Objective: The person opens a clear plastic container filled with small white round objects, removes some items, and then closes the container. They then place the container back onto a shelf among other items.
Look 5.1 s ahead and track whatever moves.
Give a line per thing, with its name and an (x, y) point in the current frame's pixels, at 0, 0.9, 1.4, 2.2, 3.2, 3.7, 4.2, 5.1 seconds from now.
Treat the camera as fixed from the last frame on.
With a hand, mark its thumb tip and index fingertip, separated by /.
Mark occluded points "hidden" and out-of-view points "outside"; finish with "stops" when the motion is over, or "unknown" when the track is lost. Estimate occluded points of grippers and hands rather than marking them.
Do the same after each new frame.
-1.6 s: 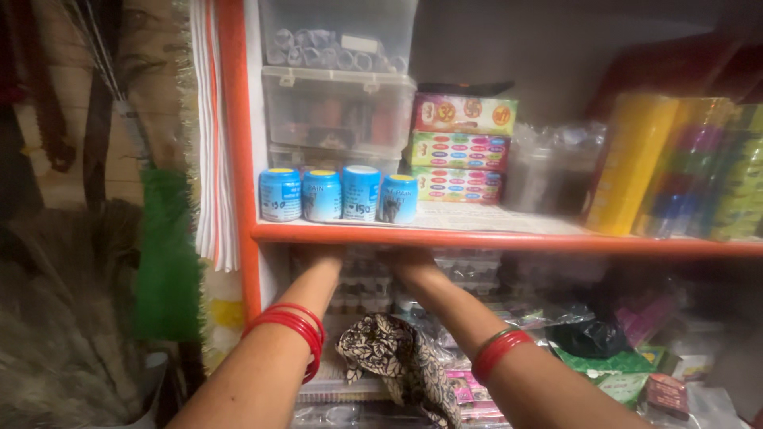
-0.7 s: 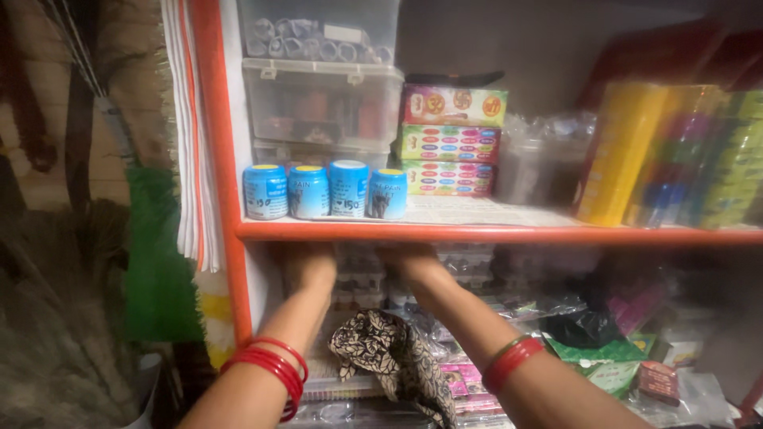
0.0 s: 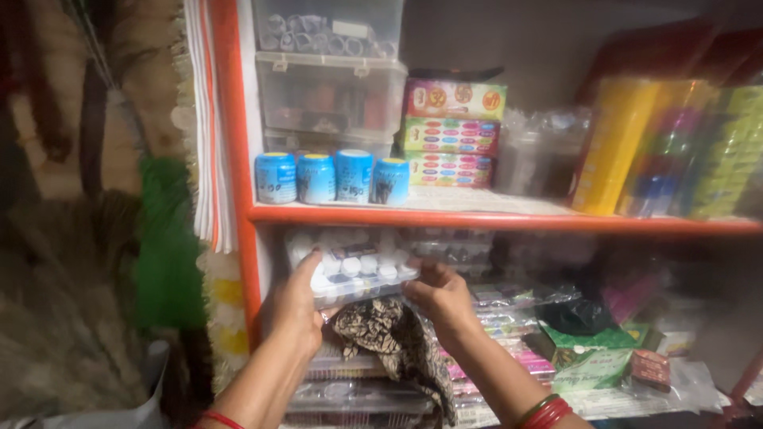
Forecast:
black and beige patterned cloth: (393, 340) (435, 333) (341, 304) (391, 316) (417, 318) (406, 334) (407, 326) (410, 320)
clear box of white bottles with blue and yellow label: (358, 269) (277, 337) (316, 334) (281, 322) (312, 325) (331, 322) stops
left hand: (317, 257)/(325, 260) (292, 319)/(309, 316) (287, 329)/(301, 322) (298, 319)/(302, 320) (313, 307)/(302, 320) (324, 263)/(310, 265) (331, 229)/(319, 230) (322, 237)/(302, 241)
right hand: (409, 290)/(411, 268) (442, 278)/(434, 281) (302, 319)/(298, 286) (386, 287)/(393, 277) (416, 298)/(432, 278) (394, 261)/(411, 259) (382, 255)/(383, 245) (385, 259)/(383, 247)

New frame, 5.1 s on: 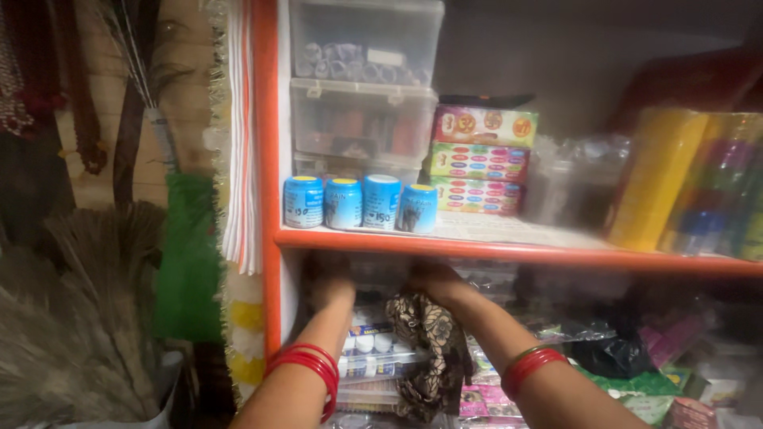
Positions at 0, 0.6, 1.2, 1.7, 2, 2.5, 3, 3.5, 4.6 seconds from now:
black and beige patterned cloth: (429, 346) (436, 348) (448, 359) (458, 338) (422, 331) (385, 348) (412, 326) (436, 302) (458, 367)
clear box of white bottles with blue and white label: hidden hidden (385, 290) (376, 303) (353, 303) (355, 306) (356, 302) (367, 307) (380, 298)
left hand: (342, 254)/(321, 257) (337, 251)/(318, 259) (340, 275)/(327, 277) (362, 306)/(363, 299) (350, 305)/(330, 297) (347, 291)/(340, 288) (324, 294)/(325, 297) (325, 305)/(341, 307) (335, 282)/(340, 297)
right hand: (405, 280)/(402, 267) (416, 288)/(413, 282) (437, 291)/(434, 276) (461, 241)/(456, 237) (443, 246)/(425, 255) (365, 288)/(370, 277) (455, 262)/(453, 261) (469, 268)/(455, 267) (449, 277)/(446, 273)

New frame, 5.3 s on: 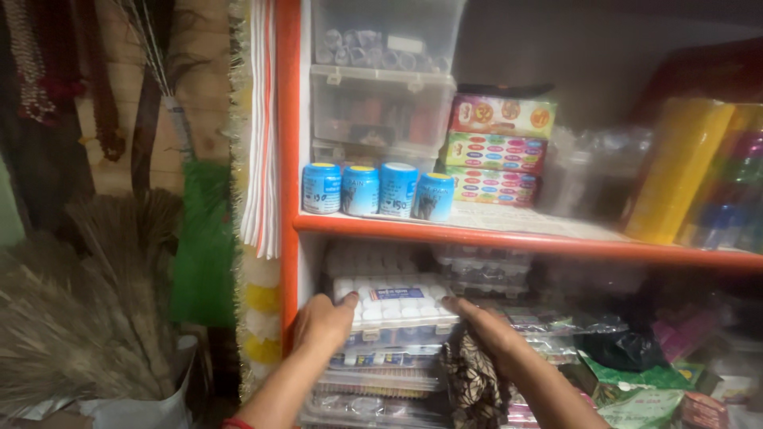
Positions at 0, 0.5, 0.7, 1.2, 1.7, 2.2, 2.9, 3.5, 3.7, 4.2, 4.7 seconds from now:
black and beige patterned cloth: (475, 375) (481, 379) (482, 382) (482, 379) (480, 377) (479, 374) (476, 373) (474, 316) (431, 313) (396, 327) (445, 321)
clear box of white bottles, plain lid: (372, 260) (372, 260) (372, 260) (372, 260) (387, 257) (388, 259) (390, 275) (380, 283) (367, 285) (352, 284) (381, 276)
left hand: (355, 295)/(335, 314) (367, 267)/(343, 274) (372, 238)/(351, 248) (360, 231)/(348, 242) (357, 227)/(349, 235) (354, 226)/(351, 229) (334, 269)/(345, 273) (341, 278)/(316, 259) (343, 284)/(314, 263) (341, 284)/(324, 265) (340, 275)/(326, 261)
right hand: (451, 301)/(455, 310) (473, 303)/(459, 301) (464, 306)/(458, 311) (464, 303)/(451, 306) (456, 306)/(450, 323) (456, 308)/(441, 321) (460, 297)/(450, 306) (485, 262)/(491, 253) (462, 257)/(443, 258) (370, 265)/(374, 251) (488, 257)/(474, 257)

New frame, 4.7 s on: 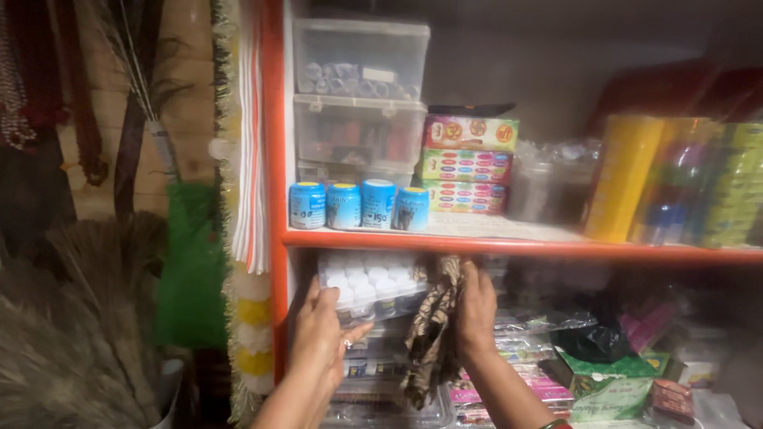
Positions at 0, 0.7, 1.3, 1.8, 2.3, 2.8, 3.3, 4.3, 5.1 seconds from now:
black and beige patterned cloth: (434, 328) (425, 337) (428, 330) (422, 323) (411, 329) (406, 328) (434, 327) (440, 336) (437, 353)
clear box of white bottles with blue and white label: (376, 340) (376, 340) (376, 340) (376, 340) (376, 340) (376, 340) (376, 340) (365, 308) (372, 271)
clear box of white bottles, plain lid: (372, 286) (371, 286) (361, 277) (376, 270) stops
left hand: (334, 287)/(320, 275) (346, 286)/(337, 271) (332, 272)/(336, 268) (335, 258)/(341, 255) (345, 258)/(340, 252) (351, 268)/(339, 248) (366, 284)/(350, 286) (355, 360)/(331, 290) (339, 284)/(335, 281)
right hand: (472, 265)/(459, 266) (455, 282)/(424, 285) (430, 296)/(417, 293) (428, 310)/(428, 309) (421, 315)/(431, 312) (419, 316)/(427, 312) (451, 309)/(453, 295) (421, 335)/(444, 290) (407, 279)/(413, 261)

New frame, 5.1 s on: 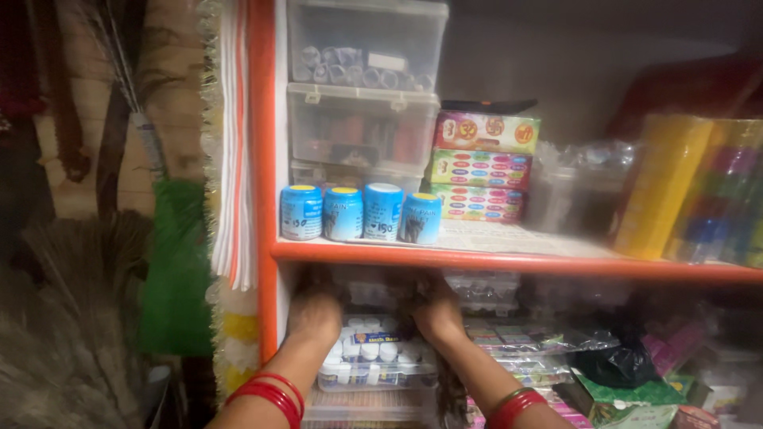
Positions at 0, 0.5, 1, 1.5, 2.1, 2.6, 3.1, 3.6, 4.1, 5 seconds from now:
black and beige patterned cloth: (444, 375) (446, 364) (474, 364) (483, 401) (448, 340) (405, 331) (413, 344) (442, 350) (406, 374) (401, 350)
clear box of white bottles with blue and yellow label: (376, 352) (376, 352) (376, 352) (382, 356) (379, 291) (368, 280) (376, 281) (376, 299) stops
flat clear box of yellow and pink packets: (367, 406) (367, 406) (367, 406) (367, 406) (367, 406) (367, 406) (367, 406) (367, 406) (345, 408) (361, 363)
left hand: (336, 296)/(331, 291) (362, 282)/(342, 265) (363, 315)/(334, 319) (359, 399)/(326, 333) (348, 295)/(327, 294) (332, 251)/(330, 248) (332, 260)/(330, 248) (352, 293)/(350, 287) (341, 373)/(332, 371) (343, 312)/(322, 333)
right hand: (411, 292)/(418, 272) (420, 293)/(425, 287) (468, 309)/(468, 293) (446, 384)/(435, 334) (427, 289)/(432, 273) (409, 272)/(420, 274) (397, 289)/(412, 277) (443, 300)/(449, 281) (346, 400)/(357, 366) (383, 355)/(391, 329)

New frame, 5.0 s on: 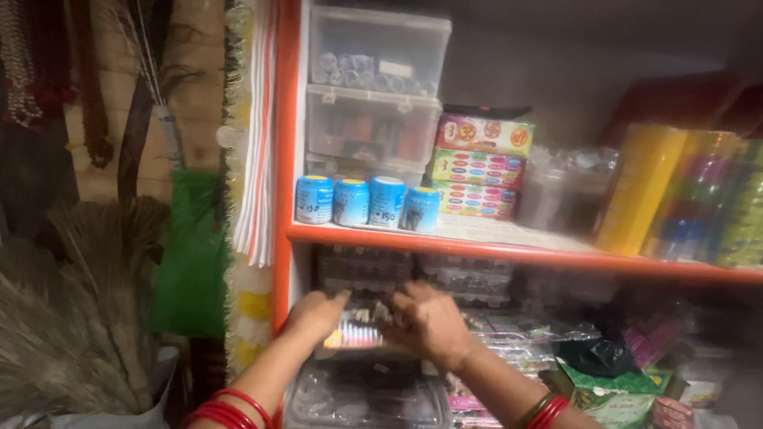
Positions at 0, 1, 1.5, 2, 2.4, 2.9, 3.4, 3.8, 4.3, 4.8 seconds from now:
black and beige patterned cloth: (399, 324) (463, 343) (417, 345) (392, 373) (402, 372) (389, 378) (408, 391) (452, 381) (463, 381) (476, 386)
flat clear box of yellow and pink packets: (364, 330) (399, 291) (397, 280) (397, 288) (390, 288) (395, 292) (383, 328) (379, 344) (376, 361) (366, 351)
left hand: (348, 293)/(328, 312) (332, 260)/(338, 264) (330, 247)/(336, 248) (331, 251)/(336, 254) (329, 253)/(337, 256) (331, 257)/(338, 260) (330, 292)/(337, 295) (323, 322)/(334, 324) (341, 343)/(330, 322) (349, 423)/(375, 357)
right hand: (383, 328)/(391, 305) (488, 272)/(484, 288) (422, 356)/(420, 336) (322, 386)/(314, 363) (345, 394)/(338, 378) (347, 427)/(337, 398) (425, 359)/(430, 377) (468, 331)/(467, 330) (441, 326)/(446, 319) (413, 424)/(398, 361)

